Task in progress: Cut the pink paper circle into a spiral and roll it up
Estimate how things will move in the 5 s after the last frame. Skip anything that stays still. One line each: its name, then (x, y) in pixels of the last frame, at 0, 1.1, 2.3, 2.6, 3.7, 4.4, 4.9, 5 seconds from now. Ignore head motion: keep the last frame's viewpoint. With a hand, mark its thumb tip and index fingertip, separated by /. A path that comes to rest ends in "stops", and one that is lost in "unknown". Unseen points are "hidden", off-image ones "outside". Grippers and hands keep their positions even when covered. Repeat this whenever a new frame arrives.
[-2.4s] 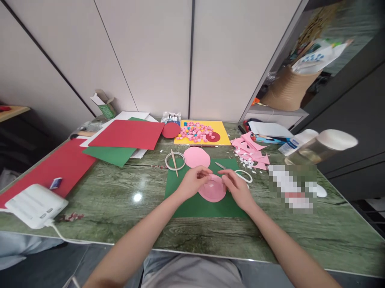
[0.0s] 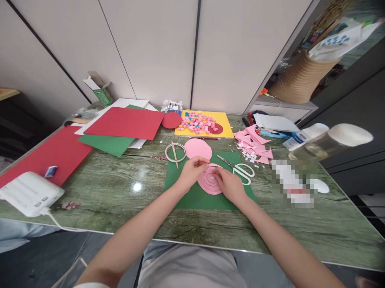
left hand: (210, 166)/(210, 163) (219, 174)/(217, 178) (216, 173)/(215, 175) stops
right hand: (215, 175)/(214, 175) (221, 174)/(222, 180) (222, 173)/(222, 176) stops

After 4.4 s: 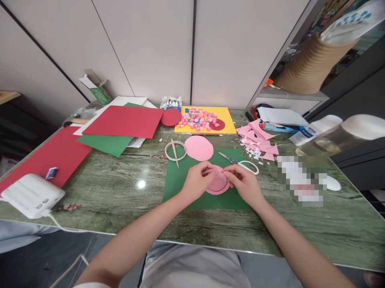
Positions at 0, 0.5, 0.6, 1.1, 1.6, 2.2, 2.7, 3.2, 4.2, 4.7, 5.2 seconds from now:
left hand: (217, 172)/(215, 175) (217, 172)/(215, 175) (218, 172)/(215, 175) (219, 173)/(217, 176) (218, 172)/(216, 175) (218, 172)/(216, 175) (217, 173)/(216, 175) (218, 173)/(216, 176) (222, 175)/(221, 178) (223, 177)/(225, 180) (226, 180)/(227, 179)
right hand: (224, 173)/(223, 175) (225, 172)/(223, 175) (224, 172)/(223, 175) (224, 173)/(224, 176) (224, 175)/(221, 173) (225, 174)/(221, 171) (225, 174)/(221, 172) (225, 175)/(222, 174) (224, 176)/(224, 178) (223, 178)/(227, 180) (224, 180)/(229, 182)

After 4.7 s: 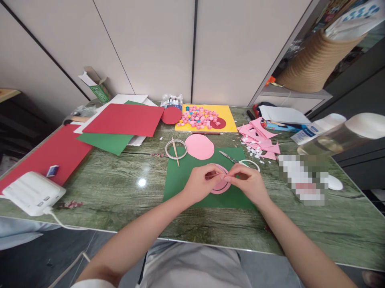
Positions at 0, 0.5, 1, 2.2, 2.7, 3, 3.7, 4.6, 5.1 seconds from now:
left hand: (225, 176)/(226, 179) (227, 178)/(228, 178) (227, 181)/(230, 179) (228, 186)/(233, 182) (233, 191)/(233, 185) (233, 191)/(234, 188) (228, 178)/(228, 179) (223, 177)/(230, 176) (221, 184)/(231, 174)
right hand: (224, 177)/(228, 179) (225, 179)/(230, 181) (226, 178)/(228, 176) (223, 181)/(236, 181) (226, 181)/(240, 182) (227, 183)/(239, 183) (225, 180)/(242, 182) (229, 175)/(229, 174) (232, 173)/(227, 165)

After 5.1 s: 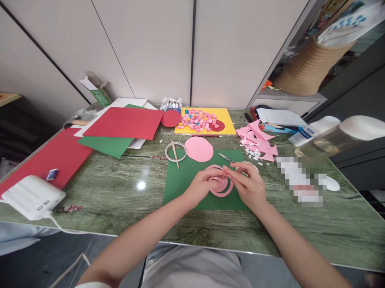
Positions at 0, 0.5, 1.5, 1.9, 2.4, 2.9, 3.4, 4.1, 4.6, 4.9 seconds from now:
left hand: (220, 186)/(230, 176) (224, 186)/(231, 171) (220, 185)/(228, 181) (230, 187)/(231, 184) (231, 196)/(230, 191) (223, 178)/(226, 177) (224, 178)/(225, 169) (223, 178)/(221, 164) (229, 185)/(225, 171) (227, 183)/(224, 171)
right hand: (231, 175)/(226, 168) (233, 174)/(227, 171) (226, 178)/(229, 179) (225, 179)/(235, 180) (224, 187)/(234, 187) (225, 183)/(238, 183) (225, 178)/(224, 175) (230, 176)/(223, 173) (225, 179)/(227, 182) (225, 180)/(225, 182)

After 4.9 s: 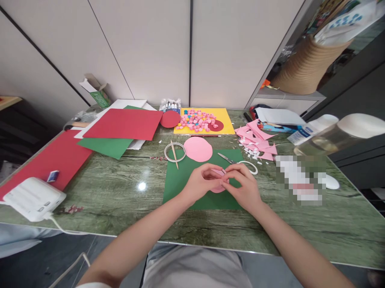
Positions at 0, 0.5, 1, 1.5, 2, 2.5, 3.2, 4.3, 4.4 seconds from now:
right hand: (223, 179)/(224, 181) (224, 177)/(215, 174) (222, 180)/(225, 183) (223, 180)/(222, 183) (223, 179)/(214, 175) (222, 180)/(225, 183) (222, 178)/(220, 178) (223, 176)/(216, 173) (223, 176)/(217, 174)

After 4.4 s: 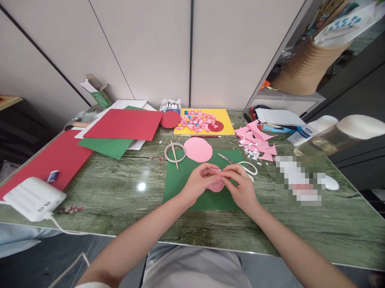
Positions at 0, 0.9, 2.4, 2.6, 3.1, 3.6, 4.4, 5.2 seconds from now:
pink paper spiral: (215, 182) (215, 181) (214, 179) (214, 179) (213, 176) (214, 179) (212, 175) (214, 179)
left hand: (222, 177)/(219, 170) (223, 179)/(219, 171) (223, 179)/(219, 170) (223, 180)/(220, 172) (228, 186)/(225, 177) (222, 180)/(219, 172) (226, 185)/(223, 176) (223, 178)/(220, 171)
right hand: (223, 177)/(217, 175) (224, 178)/(219, 176) (223, 178)/(217, 175) (223, 178)/(216, 176) (222, 180)/(225, 184) (223, 179)/(220, 179) (222, 180)/(224, 183) (223, 178)/(214, 175)

